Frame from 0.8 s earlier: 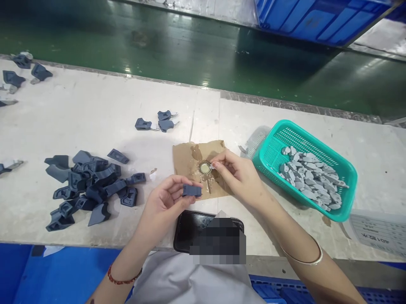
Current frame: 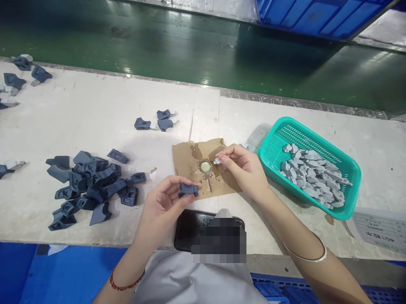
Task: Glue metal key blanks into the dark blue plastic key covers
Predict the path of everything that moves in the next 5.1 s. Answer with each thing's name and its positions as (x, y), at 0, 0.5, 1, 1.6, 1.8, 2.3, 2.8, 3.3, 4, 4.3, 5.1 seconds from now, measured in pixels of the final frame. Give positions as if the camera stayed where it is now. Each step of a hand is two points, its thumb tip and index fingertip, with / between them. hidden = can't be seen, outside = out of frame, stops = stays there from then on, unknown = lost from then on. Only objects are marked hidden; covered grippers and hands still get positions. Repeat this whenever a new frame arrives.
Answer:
metal key blank with light grey head: (218, 160) (219, 164) (203, 186) (197, 190) (203, 187) (206, 192) (174, 133) (176, 124) stops
dark blue plastic key cover: (188, 190) (185, 186) (189, 188) (188, 191) (193, 190) (194, 194) (163, 135) (167, 128) stops
metal key blank with light grey head: hidden hidden hidden hidden hidden hidden (289, 163) (289, 145) (216, 151) (224, 153) (211, 165)
dark blue plastic key cover: hidden hidden hidden hidden hidden hidden hidden hidden (171, 173) (182, 187) (180, 188)
left hand: (196, 191)/(192, 187) (193, 187)/(187, 180) (199, 190)/(191, 185) (199, 192)/(191, 188) (203, 190)/(202, 191) (201, 192)/(204, 203) (167, 138)/(165, 133) (137, 144)/(132, 134) (170, 173)/(173, 165) (184, 188)/(183, 176) (182, 188)/(182, 182)
right hand: (218, 155)/(218, 161) (220, 158)/(220, 162) (206, 182)/(202, 184) (202, 189)/(199, 196) (205, 186)/(203, 186) (202, 189)/(207, 194) (294, 165)/(292, 172) (287, 150)/(287, 152) (218, 152)/(213, 154) (223, 154)/(218, 154) (209, 170)/(207, 161)

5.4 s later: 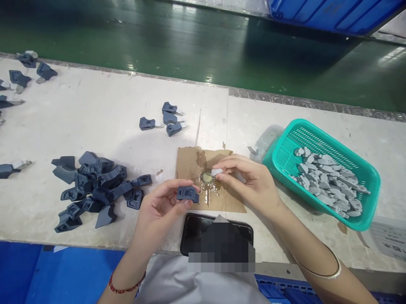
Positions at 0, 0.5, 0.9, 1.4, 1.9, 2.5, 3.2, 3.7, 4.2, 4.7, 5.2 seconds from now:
metal key blank with light grey head: (217, 171) (214, 174) (208, 179) (215, 176) (207, 188) (203, 194) (211, 200) (213, 166) (179, 113) stops
dark blue plastic key cover: (188, 195) (184, 195) (185, 192) (190, 193) (193, 195) (193, 197) (198, 206) (198, 173) (168, 111) stops
metal key blank with light grey head: hidden hidden hidden hidden hidden hidden hidden hidden (300, 154) (309, 138) (226, 172)
dark blue plastic key cover: (143, 181) (143, 181) (143, 181) (143, 181) (143, 181) (143, 181) (143, 181) (144, 182) (145, 183) (146, 184) (165, 189)
left hand: (193, 196)/(191, 184) (193, 197)/(190, 191) (192, 190)/(188, 188) (192, 187)/(198, 192) (192, 187)/(200, 197) (193, 189)/(203, 200) (206, 204)/(195, 223) (208, 179)/(204, 177) (173, 140)/(170, 122) (146, 185)/(144, 170) (163, 198)/(156, 183)
right hand: (215, 175)/(211, 172) (214, 176)/(209, 175) (212, 181)/(206, 178) (214, 178)/(210, 176) (208, 192)/(206, 187) (204, 196)/(200, 196) (211, 197)/(220, 210) (266, 161)/(255, 173) (306, 156)/(290, 155) (302, 143)/(305, 133) (226, 168)/(229, 171)

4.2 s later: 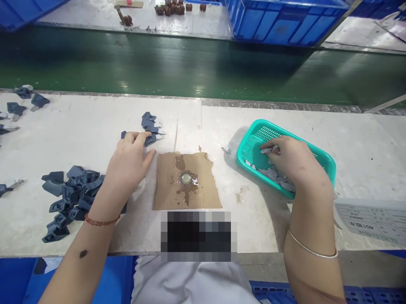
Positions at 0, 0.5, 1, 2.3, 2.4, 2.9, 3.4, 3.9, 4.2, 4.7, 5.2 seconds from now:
metal key blank with light grey head: (268, 150) (260, 135) (201, 171) (198, 174) (198, 174) (189, 186) (183, 193) (184, 194) (183, 194) (182, 193) (180, 198)
dark blue plastic key cover: (127, 188) (128, 189) (136, 189) (161, 197) (161, 199) (160, 194) (160, 201) (161, 201) (164, 202) (166, 198) (165, 203)
left hand: (152, 149)/(150, 134) (128, 191)/(128, 178) (138, 198)/(133, 185) (174, 201)/(168, 193) (175, 199)/(168, 191) (170, 198)/(165, 190) (173, 201)/(168, 199) (172, 201)/(169, 198) (172, 204)/(172, 199) (175, 202)/(173, 196) (175, 207)/(172, 199)
right hand: (272, 151)/(260, 152) (253, 140)/(254, 132) (194, 167)/(199, 171) (191, 172)/(198, 177) (192, 172)/(199, 177) (181, 182)/(188, 184) (173, 187)/(188, 194) (173, 186)/(188, 194) (171, 188)/(186, 196) (171, 191)/(186, 195) (169, 199)/(184, 201)

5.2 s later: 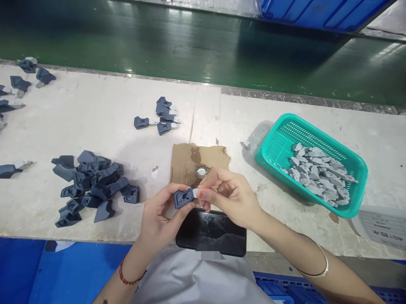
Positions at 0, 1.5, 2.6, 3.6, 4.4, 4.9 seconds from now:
metal key blank with light grey head: (196, 193) (167, 132) stops
dark blue plastic key cover: (184, 198) (157, 136) stops
metal key blank with light grey head: hidden (271, 145) (201, 172) (198, 193) (194, 194) (197, 183)
dark blue plastic key cover: hidden (105, 167) (181, 189) (188, 198) (188, 201) (196, 198)
left hand: (192, 201)/(190, 193) (124, 166)/(115, 156) (186, 188)/(187, 181) (189, 197)/(198, 204) (190, 194)/(199, 205) (195, 186)/(209, 200)
right hand: (194, 195)/(206, 197) (277, 137)/(272, 138) (200, 168)/(207, 177) (196, 186)/(201, 195) (196, 189)/(189, 193) (195, 198)/(188, 181)

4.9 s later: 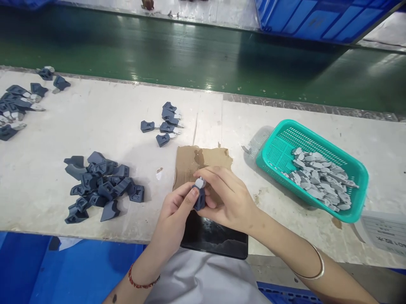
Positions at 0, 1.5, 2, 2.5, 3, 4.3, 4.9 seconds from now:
metal key blank with light grey head: (200, 183) (144, 133) stops
dark blue plastic key cover: (199, 198) (134, 135) stops
metal key blank with light grey head: hidden (269, 157) (254, 154) (211, 172) (208, 175) (210, 183) (203, 188)
dark blue plastic key cover: hidden (98, 166) (134, 178) (171, 189) (181, 195) (191, 193) (191, 194)
left hand: (199, 187)/(212, 200) (109, 169)/(103, 164) unknown
right hand: (198, 198)/(192, 181) (271, 158)/(269, 162) (256, 157)/(251, 154) (207, 174)/(208, 175) (207, 175)/(208, 177) (207, 176)/(213, 183) (199, 183)/(207, 192)

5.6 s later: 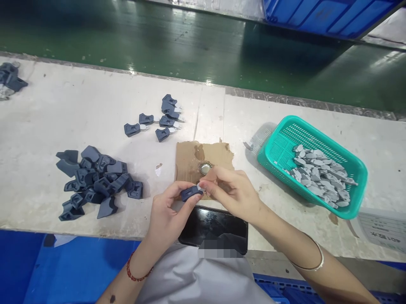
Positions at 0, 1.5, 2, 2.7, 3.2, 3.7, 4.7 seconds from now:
metal key blank with light grey head: (200, 187) (168, 135) (168, 135) (168, 135) (168, 135) (168, 135) hidden
dark blue plastic key cover: (190, 193) (158, 136) stops
metal key blank with light grey head: hidden (290, 150) (269, 152) (244, 158) (217, 165) (208, 168) (216, 163)
dark blue plastic key cover: hidden hidden (117, 178) (115, 180) (160, 185) (184, 185) (191, 190)
left hand: (197, 192)/(197, 192) (131, 181)/(125, 168) (124, 176)/(125, 170) (114, 181)/(112, 173) (168, 185)/(164, 179) (189, 187)/(191, 181) (191, 188)/(200, 193)
right hand: (201, 182)/(211, 194) (288, 152)/(286, 150) (272, 149)/(263, 144) (245, 160)/(240, 154) (215, 166)/(216, 162) (211, 172)/(205, 173) (217, 166)/(213, 163)

